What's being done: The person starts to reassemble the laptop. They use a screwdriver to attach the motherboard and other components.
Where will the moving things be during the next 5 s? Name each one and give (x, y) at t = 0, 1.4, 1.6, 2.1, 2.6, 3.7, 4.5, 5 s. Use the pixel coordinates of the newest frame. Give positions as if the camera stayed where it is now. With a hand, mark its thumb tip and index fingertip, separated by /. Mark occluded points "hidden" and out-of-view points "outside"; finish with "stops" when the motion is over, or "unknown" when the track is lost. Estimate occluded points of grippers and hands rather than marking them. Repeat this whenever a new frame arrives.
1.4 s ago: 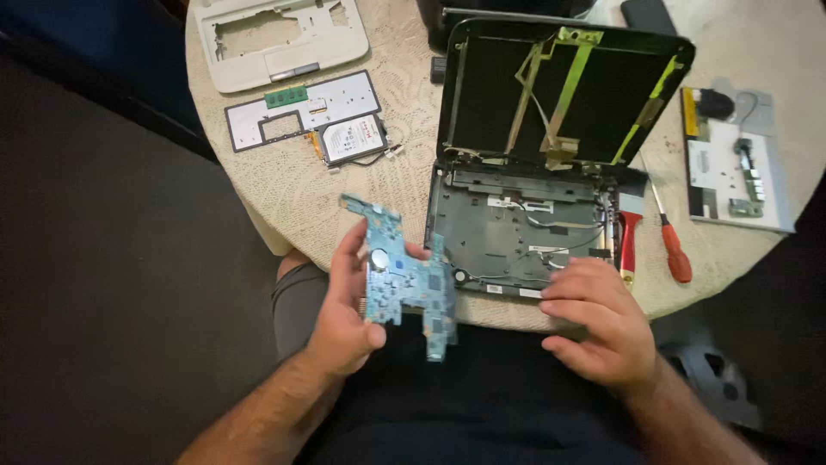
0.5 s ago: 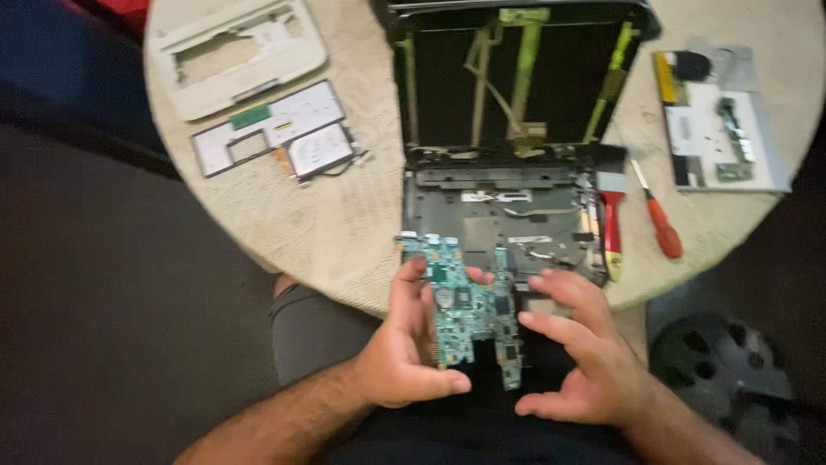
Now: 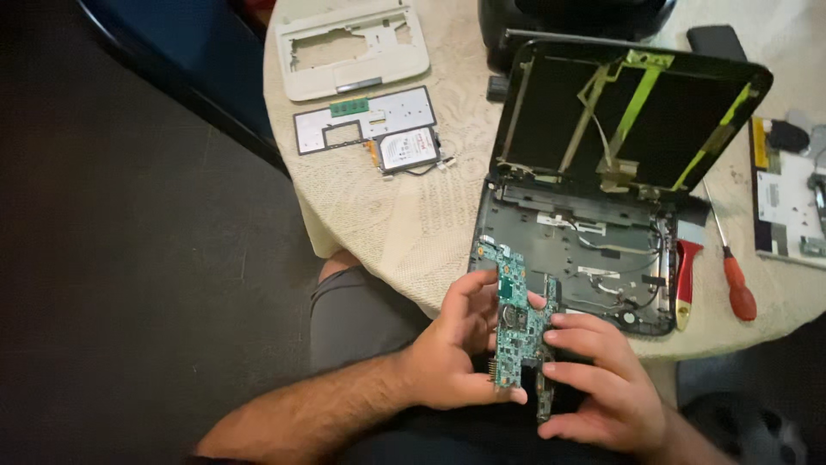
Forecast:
green motherboard: (524, 325) (410, 214) (412, 217) (420, 215) stops
cooling fan with metal heatsink plate: (800, 138) (800, 138) (800, 138) (800, 138) (800, 138) outside (643, 268) (617, 265)
left hand: (517, 404)/(500, 277) (380, 231)/(368, 198) (381, 233)/(378, 198) (389, 264)/(368, 209) (397, 258)/(381, 220) (506, 333)/(504, 307) (616, 341)/(659, 269) (608, 267)/(648, 268)
right hand: (545, 436)/(548, 370) (561, 371)/(563, 353) (561, 372)/(562, 355) (569, 365)/(569, 352) (659, 350)/(664, 340) (818, 135)/outside (674, 316)/(738, 277) (636, 315)/(673, 277)

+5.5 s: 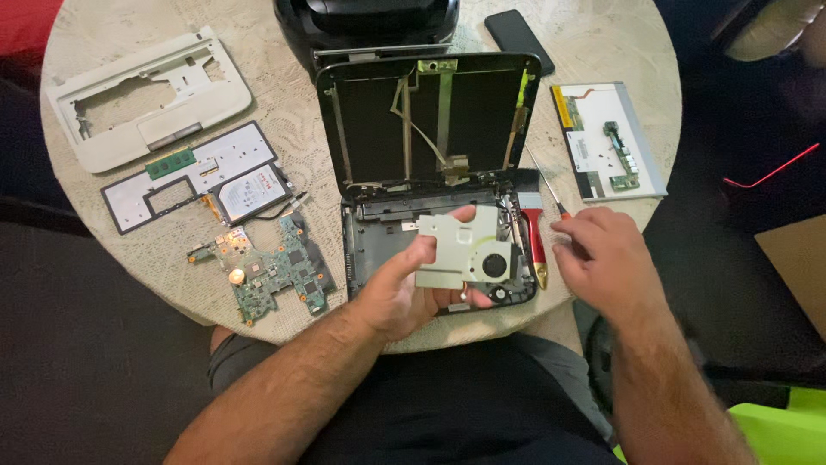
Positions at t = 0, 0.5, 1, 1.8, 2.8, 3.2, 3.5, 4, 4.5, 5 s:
cooling fan with metal heatsink plate: (462, 249) (445, 248) (448, 259) (456, 263) (461, 275) (460, 282) (462, 284) (450, 269) stops
red-handled paintbrush: (532, 222) (532, 222) (542, 234) (622, 300) (543, 308) (559, 287) (564, 285) (602, 275) (602, 327) (615, 300)
left hand: (439, 264)/(480, 213) (460, 325)/(442, 199) (483, 308)/(468, 225) (483, 304)/(477, 232) (484, 323)/(476, 250) (483, 330)/(476, 255) (488, 330)/(477, 258) (474, 315)/(460, 245) (470, 314)/(460, 242) (469, 319)/(463, 248)
right hand: (552, 248)/(556, 228) (534, 296)/(534, 248) (549, 270)/(555, 253) (643, 331)/(654, 310) (555, 325)/(545, 325) (566, 294)/(557, 294) (569, 294)/(561, 294) (619, 276)/(608, 269) (592, 366)/(618, 343) (586, 306)/(605, 306)

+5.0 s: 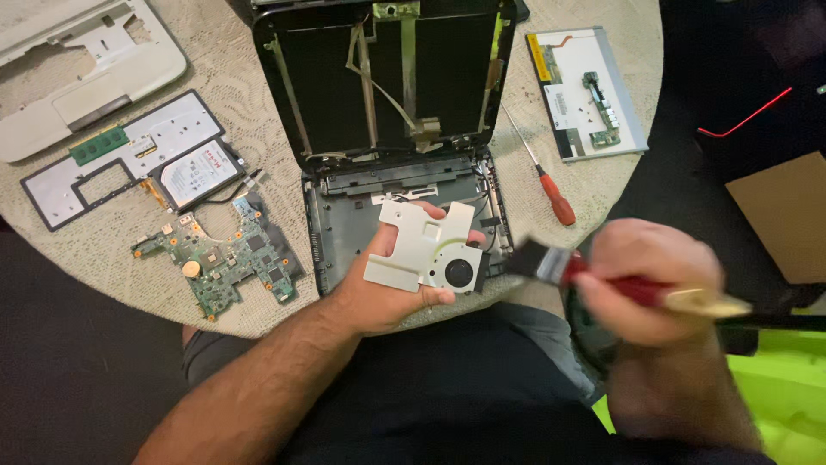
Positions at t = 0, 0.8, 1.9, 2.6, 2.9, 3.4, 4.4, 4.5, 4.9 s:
cooling fan with metal heatsink plate: (426, 249) (427, 249) (442, 259) (444, 263) (444, 261) (462, 262) (556, 227) (573, 206) (519, 232)
red-handled paintbrush: (607, 279) (601, 304) (574, 298) (550, 324) (578, 289) (522, 275) (612, 256) (663, 240) (601, 189)
left hand: (449, 301)/(440, 224) (454, 298)/(444, 224) (463, 315)/(464, 235) (465, 318)/(461, 236) (464, 320)/(480, 236) (460, 316)/(495, 274) (523, 294)/(547, 175) (515, 280)/(525, 196) (505, 235)/(533, 202)
right hand: (573, 279)/(592, 278) (574, 309)/(594, 303) (544, 303)/(568, 302) (533, 340)/(544, 332) (560, 306)/(572, 290) (504, 291)/(512, 283) (575, 295)/(601, 272) (614, 262)/(658, 255) (574, 203)/(595, 194)

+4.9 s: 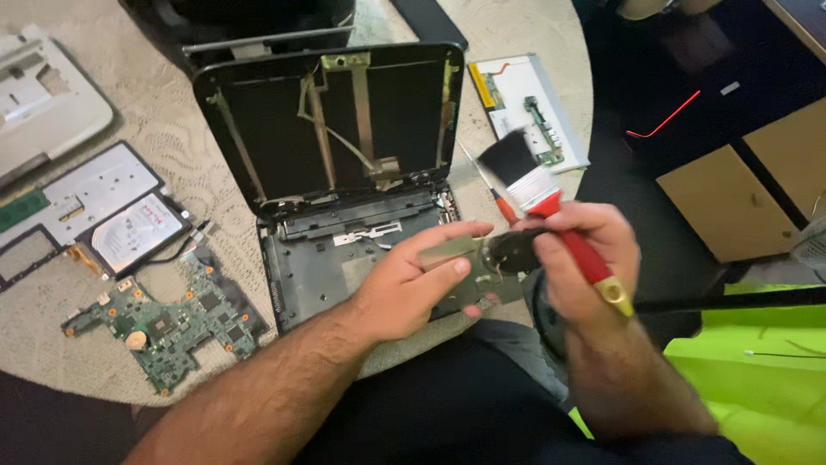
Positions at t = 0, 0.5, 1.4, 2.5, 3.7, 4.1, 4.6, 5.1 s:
cooling fan with metal heatsink plate: (484, 265) (463, 270) (463, 271) (460, 263) (466, 267) (469, 267) (462, 266) (459, 257)
red-handled paintbrush: (555, 217) (582, 277) (558, 285) (570, 288) (650, 238) (581, 291) (613, 241) (570, 324)
left hand: (471, 270)/(494, 233) (455, 263)/(478, 235) (456, 266)/(483, 239) (454, 262)/(470, 232) (457, 263)/(477, 242) (459, 268)/(481, 244) (454, 264)/(476, 239) (435, 224)/(465, 223)
right hand: (532, 232)/(550, 221) (571, 291)/(557, 276) (535, 297)/(532, 295) (555, 303)/(560, 300) (638, 212)/(651, 232) (563, 296)/(552, 293) (579, 227)/(590, 223) (539, 344)/(538, 309)

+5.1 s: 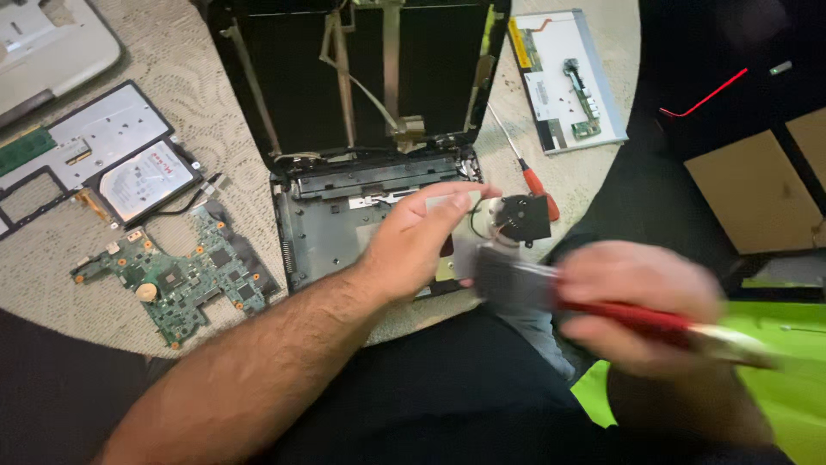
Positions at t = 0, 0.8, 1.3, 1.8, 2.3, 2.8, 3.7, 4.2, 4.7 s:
cooling fan with metal heatsink plate: (488, 232) (485, 229) (436, 196) (348, 313) (359, 306) (377, 319) (342, 286) (343, 264) (336, 255)
red-handled paintbrush: (607, 313) (652, 318) (630, 201) (528, 138) (494, 163) stops
left hand: (466, 195)/(497, 197) (453, 188)/(487, 189) (382, 182)/(413, 157) (293, 326)/(313, 285) (334, 348)/(320, 295) (372, 385)/(342, 335) (277, 328)/(256, 318) (287, 306)/(272, 282) (286, 298)/(284, 296)
right hand: (568, 330)/(571, 294) (619, 339)/(625, 306) (604, 212)/(606, 202) (516, 187)/(506, 151) (512, 214)/(502, 162) (415, 371)/(397, 283) (366, 317)/(332, 271) (367, 297)/(342, 249) (355, 287)/(341, 240)

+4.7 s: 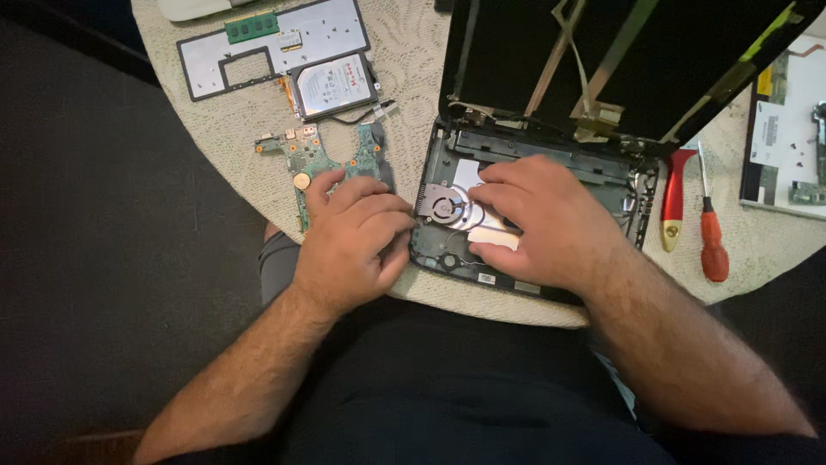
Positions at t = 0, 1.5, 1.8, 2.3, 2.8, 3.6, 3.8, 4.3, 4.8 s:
left hand: (409, 229)/(409, 227) (411, 233)/(423, 218) (428, 246)/(427, 225) (430, 253)/(427, 231) (429, 252)/(426, 232) (433, 255)/(428, 228) (434, 258)/(424, 236) (333, 206)/(330, 183) (392, 267)/(395, 257)
right hand: (472, 246)/(477, 198) (501, 229)/(514, 201) (507, 224)/(517, 201) (517, 250)/(522, 233) (503, 253)/(517, 235) (497, 253)/(506, 243) (495, 245)/(506, 239) (589, 184)/(591, 199) (796, 223)/(801, 206)

